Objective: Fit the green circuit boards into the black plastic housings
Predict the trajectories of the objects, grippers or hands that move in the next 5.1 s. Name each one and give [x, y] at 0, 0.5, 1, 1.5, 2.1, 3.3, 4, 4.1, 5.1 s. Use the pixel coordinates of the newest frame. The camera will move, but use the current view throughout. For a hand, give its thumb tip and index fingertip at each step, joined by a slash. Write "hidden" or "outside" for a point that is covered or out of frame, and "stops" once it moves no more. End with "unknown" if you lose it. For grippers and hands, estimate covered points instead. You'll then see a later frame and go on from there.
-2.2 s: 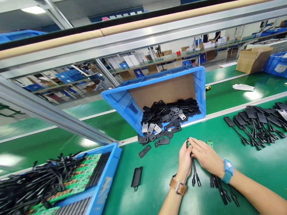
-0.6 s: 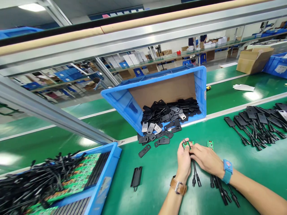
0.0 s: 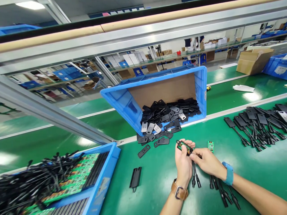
green circuit board with black cables: [184, 148] [183, 148] [182, 149] [187, 146] [207, 130] [191, 140] [189, 143] [188, 145] [187, 145]
black plastic housing with loop: [184, 148] [183, 149] [183, 149] [187, 147] [207, 131] [191, 141] [189, 144] [188, 145] [188, 146]
flat black plastic cover: hidden hidden hidden hidden hidden [194, 145] [191, 156] [191, 157] [192, 147]
left hand: [184, 145]/[184, 142] [183, 147]/[183, 144] [183, 147]/[182, 144] [188, 146]/[189, 141] [177, 142]/[175, 138] [192, 148]/[199, 144] [185, 145]/[192, 142] [185, 145]/[191, 142] [182, 145]/[190, 140]
right hand: [191, 155]/[196, 163] [190, 155]/[194, 164] [189, 153]/[195, 162] [191, 150]/[186, 148] [208, 132]/[215, 139] [196, 141]/[196, 146] [190, 150]/[189, 147] [189, 152]/[189, 149] [193, 145]/[196, 148]

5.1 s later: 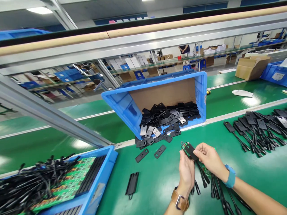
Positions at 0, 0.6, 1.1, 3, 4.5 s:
black plastic housing with loop: [188, 151] [189, 152] [190, 152] [204, 135] [228, 127]
flat black plastic cover: [192, 152] [191, 151] [191, 151] [203, 135] [228, 126]
left hand: [182, 150]/[190, 144] [186, 152]/[190, 145] [187, 153]/[189, 145] [187, 147]/[188, 142] [149, 155]/[144, 149]
right hand: [193, 150]/[196, 153] [194, 149]/[195, 153] [195, 149]/[195, 154] [207, 136]/[206, 141] [224, 128]/[225, 124]

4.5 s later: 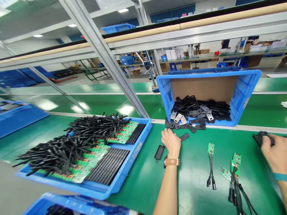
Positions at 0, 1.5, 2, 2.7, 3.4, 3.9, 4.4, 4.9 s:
green circuit board with black cables: [211, 148] [217, 153] [219, 152] [219, 148] stops
left hand: [174, 135]/[172, 129] [218, 148]/[219, 147] [219, 149]/[218, 146] [221, 151]/[218, 146] stops
right hand: [259, 138]/[261, 135] [217, 150]/[216, 148] [221, 146]/[219, 146] [221, 145]/[220, 148] [222, 144]/[220, 147] [222, 145]/[221, 149] [222, 145]/[220, 148] [222, 145]/[222, 150]

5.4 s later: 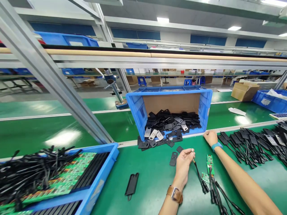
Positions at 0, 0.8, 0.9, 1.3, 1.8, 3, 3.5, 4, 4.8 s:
black plastic housing with loop: [132, 185] [132, 185] [132, 185] [137, 178] [189, 158] [192, 155] [191, 153] [190, 152] [192, 155]
right hand: [205, 132]/[207, 134] [194, 165]/[194, 164] [195, 163]/[195, 164] [197, 157]/[198, 157] [196, 156]/[197, 157] [194, 163]/[193, 164] [195, 163]/[190, 158] [194, 162]/[192, 162] [195, 162]/[193, 163]

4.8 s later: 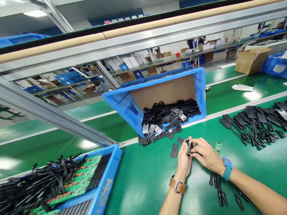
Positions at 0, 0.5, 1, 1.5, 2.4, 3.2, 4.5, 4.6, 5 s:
green circuit board with black cables: [189, 147] [192, 147] [191, 147] [189, 145] [183, 147] [186, 146] [217, 124] [217, 123] [205, 126]
black plastic housing with loop: [189, 147] [191, 147] [191, 147] [188, 144] [184, 147] [186, 146] [218, 125] [218, 124] [205, 127]
left hand: [187, 143]/[190, 138] [191, 144]/[191, 139] [191, 144]/[191, 139] [194, 145]/[191, 139] [184, 144]/[184, 141] [187, 144]/[187, 141] [178, 140]/[181, 139] [174, 140]/[177, 139] [184, 141]/[186, 138]
right hand: [193, 153]/[191, 154] [195, 152]/[195, 154] [194, 154]/[194, 155] [195, 153]/[191, 152] [189, 154]/[192, 162] [190, 152]/[191, 155] [221, 124]/[221, 126] [221, 124]/[220, 125] [210, 129]/[208, 127]

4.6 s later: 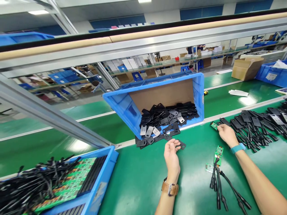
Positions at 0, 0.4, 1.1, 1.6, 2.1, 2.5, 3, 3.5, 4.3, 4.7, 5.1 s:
green circuit board with black cables: [215, 126] [203, 129] [163, 144] [167, 143] [177, 145] [185, 146] [183, 147] hidden hidden hidden hidden
black plastic housing with loop: [215, 127] [203, 129] [163, 145] [168, 144] [177, 145] [185, 146] [183, 147] [189, 150] [192, 151] [193, 149] [194, 148]
flat black plastic cover: [182, 145] [181, 145] [181, 144] [183, 146] [193, 146] [192, 150] [191, 148] [190, 149] [189, 152] [189, 150] [191, 148]
left hand: [172, 142]/[175, 141] [183, 143]/[184, 141] [166, 144]/[167, 140] [169, 142]/[170, 139] [174, 141]/[181, 141] [191, 145]/[191, 145] [191, 146]/[189, 143] [190, 146]/[193, 147] [197, 150]/[199, 144] [200, 151]/[199, 145] [200, 151]/[199, 149]
right hand: [218, 127]/[218, 128] [208, 132]/[206, 130] [187, 163]/[183, 148] [188, 158]/[186, 150] [199, 148]/[194, 146] [198, 146]/[192, 147] [190, 157]/[188, 144] [193, 157]/[186, 144] [194, 143]/[190, 145] stops

